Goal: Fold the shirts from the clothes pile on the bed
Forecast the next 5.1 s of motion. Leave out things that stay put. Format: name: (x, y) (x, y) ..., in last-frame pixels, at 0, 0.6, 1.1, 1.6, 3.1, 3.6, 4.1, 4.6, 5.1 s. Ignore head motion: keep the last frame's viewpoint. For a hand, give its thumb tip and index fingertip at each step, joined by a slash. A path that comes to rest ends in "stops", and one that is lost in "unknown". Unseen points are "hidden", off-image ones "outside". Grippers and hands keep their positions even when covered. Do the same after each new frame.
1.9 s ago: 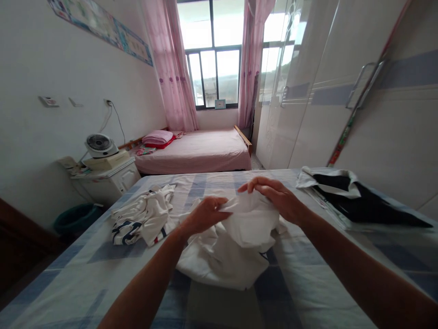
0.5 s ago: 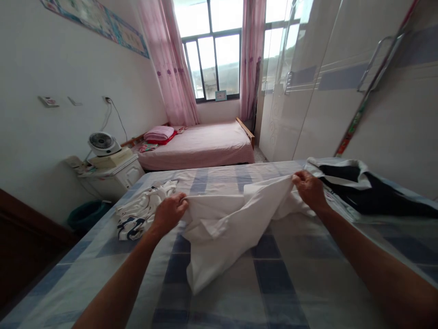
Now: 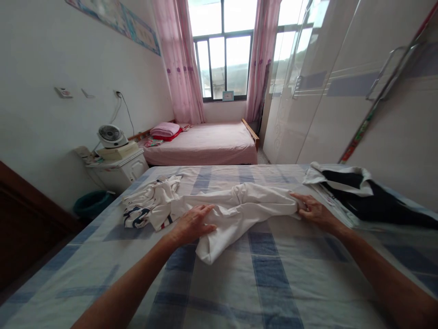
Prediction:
white T-shirt with bow print: (236, 210) (249, 183) (237, 159) (236, 175) (250, 216) (249, 215) (245, 219) (248, 204) (251, 210)
left hand: (214, 224)/(216, 208) (187, 153)/(186, 154) (173, 131)/(173, 130) (193, 147)/(191, 145) (185, 197)/(178, 203) (188, 205)/(181, 210) (201, 191)/(196, 195) (199, 158)/(199, 156) (201, 184)/(196, 188)
right hand: (298, 209)/(290, 198) (312, 151)/(312, 146) (309, 132)/(308, 129) (275, 150)/(278, 144) (290, 193)/(294, 195) (310, 202)/(306, 209) (265, 183)/(267, 186) (287, 154)/(286, 155) (289, 182)/(289, 186)

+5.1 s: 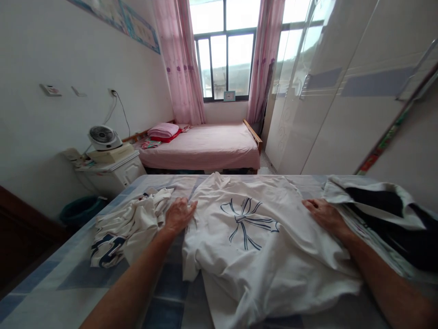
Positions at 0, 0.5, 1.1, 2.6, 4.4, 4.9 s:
white T-shirt with bow print: (259, 242) (255, 239) (256, 237) (255, 231) (257, 240) (252, 191)
left hand: (196, 203)/(189, 207) (197, 197)/(199, 198) (198, 204)/(196, 196) (197, 204)/(195, 197) (188, 194)/(186, 194) (180, 160)/(180, 157)
right hand: (304, 202)/(304, 206) (304, 198)/(300, 200) (304, 198)/(297, 203) (316, 202)/(308, 198) (300, 188)/(302, 192) (327, 145)/(325, 149)

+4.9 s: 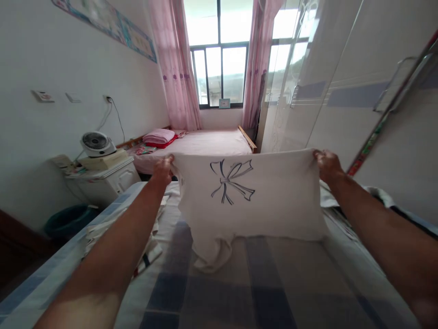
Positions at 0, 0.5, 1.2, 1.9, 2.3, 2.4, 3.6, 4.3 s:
white T-shirt with bow print: (246, 196) (242, 199) (244, 222) (241, 223) (248, 226) (249, 234) (247, 241) (243, 234)
left hand: (176, 167)/(176, 164) (163, 202)/(165, 196) (165, 242)/(173, 229) (168, 272)/(182, 242) (149, 266)/(164, 255) (154, 267)/(165, 255) (204, 195)/(202, 187) (208, 218)/(211, 207)

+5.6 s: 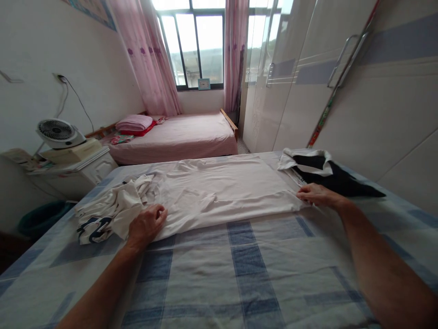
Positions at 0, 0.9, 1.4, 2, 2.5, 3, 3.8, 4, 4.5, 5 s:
left hand: (165, 210)/(163, 214) (164, 211)/(164, 213) (164, 211)/(163, 213) (164, 211)/(164, 213) (181, 215)/(182, 202) (182, 211)/(184, 204) (184, 197)/(185, 196) (183, 196)/(185, 194) (180, 202)/(190, 189) (173, 220)/(184, 210)
right hand: (297, 197)/(300, 201) (297, 199)/(298, 201) (294, 190)/(295, 194) (301, 182)/(299, 184) (270, 192)/(267, 182) (276, 184)/(276, 176) (214, 195)/(218, 198) (210, 197)/(213, 193) (213, 199)/(211, 198) (215, 208)/(210, 210)

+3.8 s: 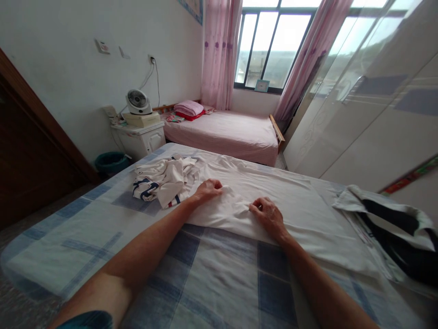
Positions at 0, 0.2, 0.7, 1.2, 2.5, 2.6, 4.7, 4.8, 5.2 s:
white T-shirt with bow print: (268, 207) (269, 207) (270, 209) (269, 208) (268, 206) (268, 206) (258, 210) (259, 211) (264, 214)
left hand: (221, 193)/(222, 192) (222, 192)/(223, 191) (222, 199)/(232, 189) (212, 214)/(222, 207) (209, 192)/(211, 194) (218, 191)/(221, 191) (225, 159)/(221, 161) (225, 158)/(221, 160) (215, 181)/(212, 181)
right hand: (251, 205)/(253, 208) (247, 205)/(250, 201) (250, 208)/(248, 207) (251, 219)/(246, 219) (251, 208)/(249, 213) (247, 210)/(243, 201) (312, 179)/(309, 179) (316, 180)/(313, 180) (330, 213)/(327, 212)

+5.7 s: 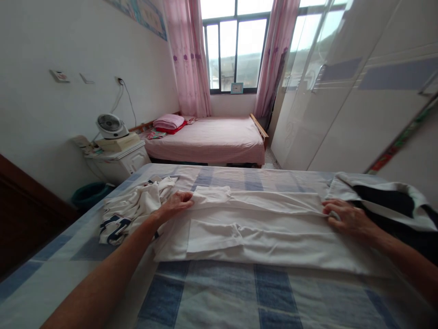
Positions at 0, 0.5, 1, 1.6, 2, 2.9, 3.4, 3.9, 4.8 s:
white T-shirt with bow print: (257, 227) (259, 227) (258, 229) (251, 228) (253, 230) (253, 229) (258, 231) (253, 230) (247, 228)
left hand: (196, 203)/(191, 207) (194, 194)/(196, 199) (188, 217)/(189, 221) (186, 204)/(190, 196) (183, 201)/(186, 195) (185, 206)/(192, 197) (189, 208)/(196, 201) (207, 222)/(206, 206) (206, 221)/(206, 206)
right hand: (330, 218)/(326, 218) (331, 211)/(330, 211) (341, 232)/(340, 232) (280, 216)/(275, 202) (276, 216)/(273, 203) (225, 202)/(228, 189) (223, 203)/(227, 188) (230, 226)/(234, 208) (339, 226)/(343, 234)

